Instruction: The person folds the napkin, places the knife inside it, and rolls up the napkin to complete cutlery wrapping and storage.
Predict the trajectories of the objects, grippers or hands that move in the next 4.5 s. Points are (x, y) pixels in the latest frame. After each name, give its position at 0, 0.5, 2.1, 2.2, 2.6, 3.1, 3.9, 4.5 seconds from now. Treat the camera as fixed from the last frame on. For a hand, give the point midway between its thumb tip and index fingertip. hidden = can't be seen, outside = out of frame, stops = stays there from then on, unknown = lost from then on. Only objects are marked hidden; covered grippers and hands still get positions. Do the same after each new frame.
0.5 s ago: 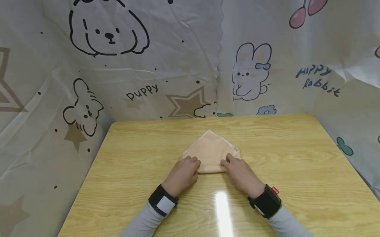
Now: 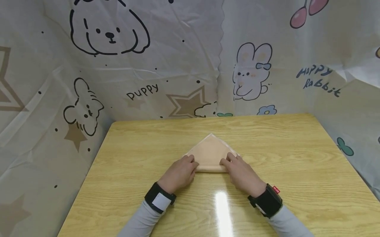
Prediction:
peach cloth napkin: (211, 157) (211, 157) (210, 159) (210, 159) (210, 161) (210, 164) stops

